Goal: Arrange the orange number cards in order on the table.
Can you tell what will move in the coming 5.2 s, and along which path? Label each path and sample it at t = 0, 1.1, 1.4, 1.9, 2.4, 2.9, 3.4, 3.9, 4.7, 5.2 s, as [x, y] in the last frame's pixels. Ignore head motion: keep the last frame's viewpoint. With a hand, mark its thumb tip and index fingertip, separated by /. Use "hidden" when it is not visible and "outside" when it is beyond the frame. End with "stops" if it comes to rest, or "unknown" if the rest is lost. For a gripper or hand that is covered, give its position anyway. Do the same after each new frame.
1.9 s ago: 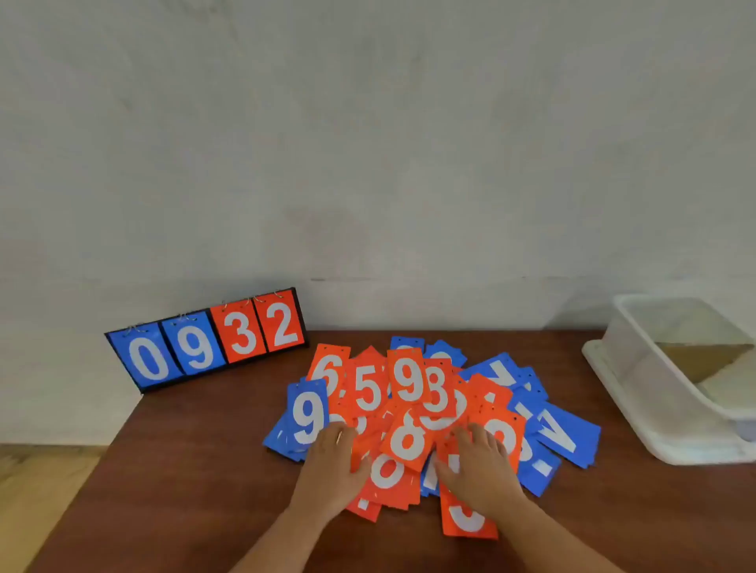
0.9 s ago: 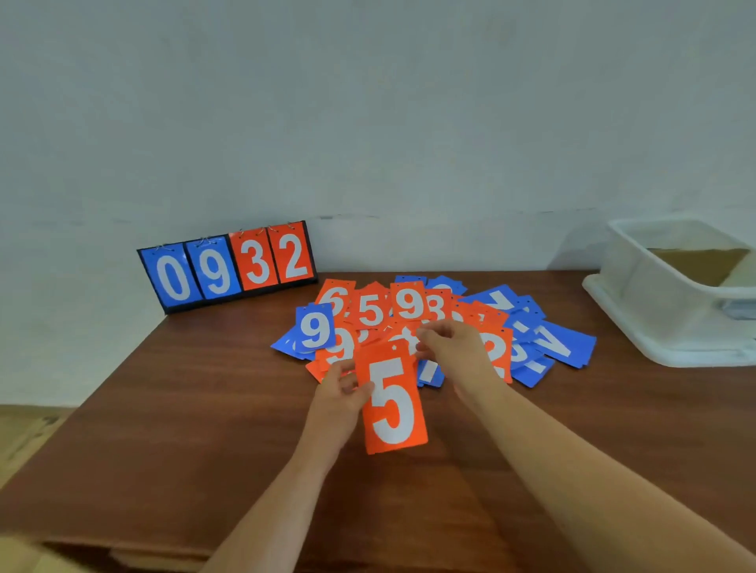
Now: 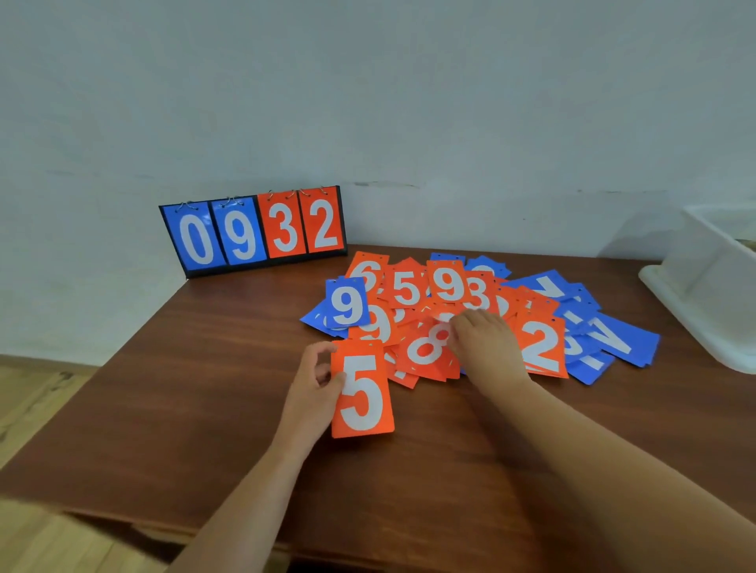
orange 5 card: [360, 389] [294, 452] [282, 436] [273, 441] stops
orange 8 card: [450, 324] [386, 447] [373, 455] [512, 476] [611, 496] [605, 476] stops
orange 2 card: [541, 345] [541, 345] [541, 345] [541, 345] [541, 345] [530, 339] [512, 363] [424, 348] [368, 358] [285, 384]
orange 2 card: hidden hidden hidden hidden hidden hidden hidden [477, 370] [449, 349] [306, 402]
left hand: [344, 364]/[336, 347] [288, 418]/[287, 382] [268, 410]/[265, 390] [501, 462]/[479, 402] [601, 486]/[590, 446] [510, 376]/[504, 347] [513, 326]/[518, 351] [416, 345]/[405, 340] [348, 359]/[350, 354] [263, 407]/[275, 407]
right hand: [453, 332]/[454, 325] [407, 419]/[416, 418] [390, 427]/[402, 427] [532, 445]/[556, 434] [626, 452]/[637, 437] [537, 369]/[535, 340] [547, 364]/[536, 352] [498, 391]/[492, 364] [458, 355]/[463, 347] [319, 403]/[325, 410]

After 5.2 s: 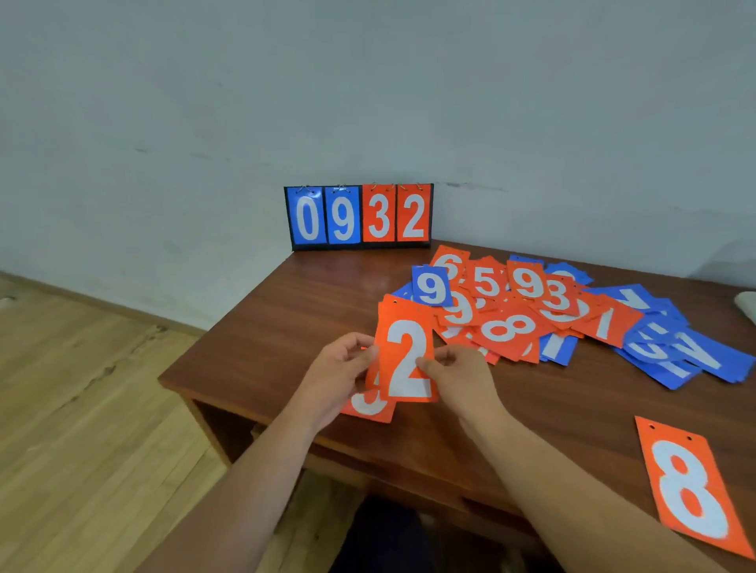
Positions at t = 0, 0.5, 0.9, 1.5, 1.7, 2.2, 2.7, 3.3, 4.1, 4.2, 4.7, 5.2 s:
orange 5 card: [370, 399] [370, 399] [369, 376] [381, 381] stops
orange 2 card: [406, 353] [304, 349] [311, 352] [292, 363] stops
orange 8 card: [508, 327] [508, 327] [508, 327] [508, 327] [508, 327] [515, 315] [469, 311] [446, 324] [524, 376] [541, 386] [704, 481] [689, 482]
orange 7 card: hidden hidden hidden hidden hidden hidden [519, 315] [514, 326] [509, 364] [525, 374] [578, 425] [587, 448]
left hand: [376, 348]/[382, 352] [284, 343]/[278, 335] [323, 365]/[319, 333] [376, 322]/[372, 317] [419, 310]/[417, 306] [459, 326]/[448, 311] [450, 309]/[457, 306] [428, 313]/[424, 314] [499, 351]/[490, 332] [513, 360]/[504, 341] [562, 404]/[542, 356] [584, 435]/[572, 404]
right hand: [419, 355]/[422, 362] [331, 351]/[338, 348] [345, 385]/[358, 364] [425, 337]/[438, 323] [466, 319]/[484, 302] [493, 319]/[497, 325] [471, 334]/[472, 315] [522, 325]/[518, 319] [541, 358]/[538, 353] [556, 369]/[546, 372] [723, 461]/[727, 459] [658, 474]/[673, 443]

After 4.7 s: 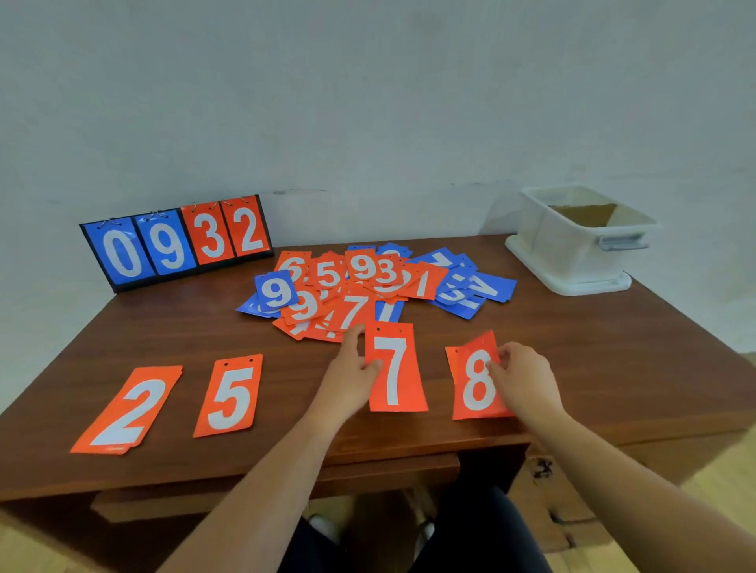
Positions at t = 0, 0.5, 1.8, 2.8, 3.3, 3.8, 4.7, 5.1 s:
orange 7 card: [393, 367] [409, 384] [410, 399] [410, 399] [410, 399] [410, 399] [410, 399] hidden
orange 1 card: [423, 281] [423, 281] [423, 281] [380, 299] [313, 328] [313, 336] [337, 359] [323, 371]
orange 7 card: [352, 312] [352, 312] [352, 312] [355, 318] [357, 321] [365, 285] [408, 360] [409, 386]
left hand: [383, 356]/[365, 323] [409, 375]/[400, 355] [374, 323]/[360, 301] [360, 283]/[368, 296] [290, 321]/[286, 313] [291, 328]/[301, 317] [319, 342]/[322, 333] [302, 356]/[303, 345]
right hand: [491, 357]/[496, 356] [459, 383]/[469, 357] [418, 321]/[425, 302] [389, 309]/[386, 307] [347, 344]/[356, 312] [378, 287]/[374, 280] [422, 341]/[428, 343] [429, 374]/[440, 367]

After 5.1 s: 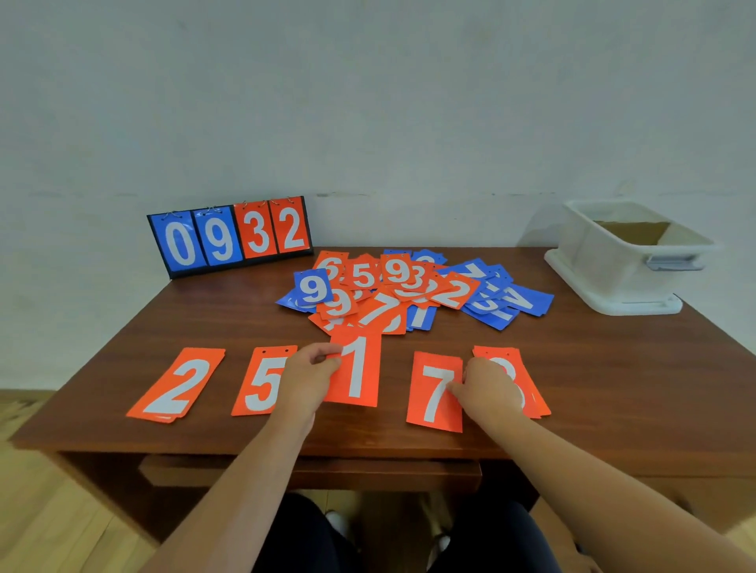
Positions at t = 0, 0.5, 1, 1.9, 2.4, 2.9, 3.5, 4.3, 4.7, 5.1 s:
orange 1 card: [353, 366] [283, 365] [131, 386] [126, 379] stops
orange 7 card: [378, 311] [378, 311] [378, 311] [378, 311] [377, 309] [354, 305] [413, 318] [441, 383] [436, 378] [436, 392]
orange 6 card: hidden [391, 323] [391, 323] [391, 323] [374, 326] [357, 328] [354, 324] [363, 373] [377, 386] [368, 380]
left hand: [334, 349]/[337, 339] [267, 356]/[265, 338] [100, 387]/[113, 362] [239, 309]/[245, 302] [345, 320]/[345, 309] [351, 308]/[352, 303] [352, 317]/[343, 312] [361, 367]/[339, 338] [391, 379]/[394, 360] [415, 407]/[420, 383]
right hand: [456, 380]/[468, 374] [297, 350]/[304, 346] [159, 395]/[171, 367] [280, 324]/[297, 306] [360, 324]/[373, 322] [350, 321]/[349, 314] [420, 307]/[415, 307] [446, 367]/[462, 357] [448, 362]/[458, 363] [445, 373]/[459, 364]

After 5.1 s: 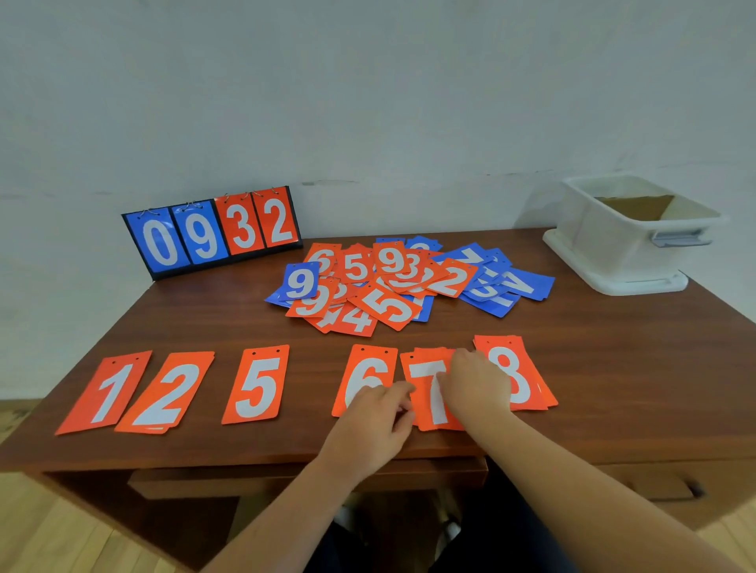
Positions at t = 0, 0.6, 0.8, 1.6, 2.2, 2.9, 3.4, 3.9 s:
orange 5 card: [385, 305] [385, 305] [385, 299] [367, 277] [336, 314] [302, 370] [223, 345] [218, 339]
blue 1 card: [421, 307] [421, 307] [421, 307] [390, 275] [390, 297] [299, 324] [148, 310] [159, 320]
left hand: [414, 405]/[420, 380] [363, 324]/[357, 305] [366, 318]/[360, 299] [360, 248]/[372, 267] [340, 307]/[334, 302] [293, 319]/[292, 316] [133, 319]/[133, 316] [148, 317]/[124, 319]
right hand: [445, 366]/[459, 356] [408, 323]/[417, 294] [399, 322]/[405, 300] [398, 293]/[397, 289] [399, 295]/[397, 307] [305, 321]/[317, 333] [229, 327]/[229, 331] [227, 320]/[230, 322]

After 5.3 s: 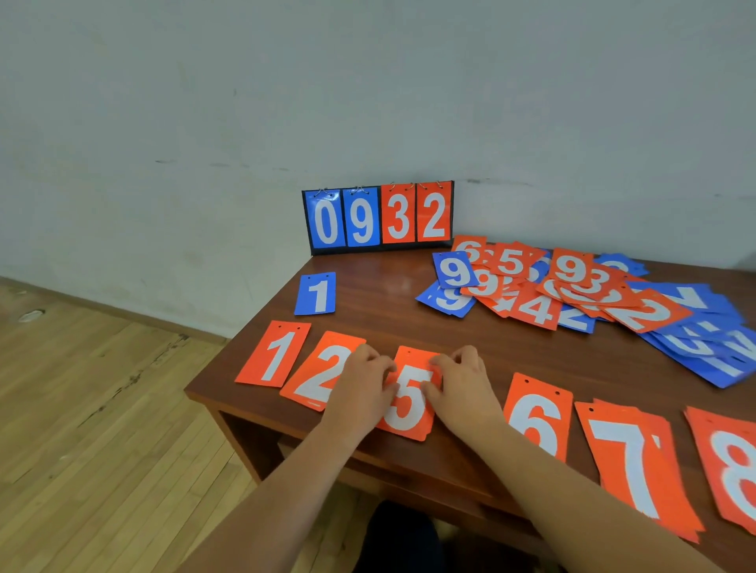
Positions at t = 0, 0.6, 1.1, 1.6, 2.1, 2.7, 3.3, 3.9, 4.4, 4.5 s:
orange 4 card: [536, 308] [534, 305] [511, 296] [455, 312] [476, 323] [480, 371] [498, 414] [541, 377] [478, 386] [458, 394]
orange 5 card: hidden hidden hidden [514, 296] [561, 274] [501, 366] [472, 374] [418, 394] [451, 448] [451, 448]
left hand: [398, 373]/[396, 358] [483, 323]/[480, 303] [495, 287]/[500, 300] [440, 305]/[437, 303] [462, 319]/[461, 316] [472, 372]/[472, 358] [497, 409]/[469, 373] [419, 404]/[405, 372] [419, 362]/[428, 368] [434, 378]/[426, 363]
right hand: [424, 375]/[431, 355] [523, 321]/[533, 301] [517, 315]/[510, 316] [491, 314]/[499, 297] [595, 268]/[586, 266] [561, 405]/[555, 382] [534, 405]/[532, 410] [559, 359]/[555, 356] [495, 371]/[492, 367] [471, 374]/[467, 374]

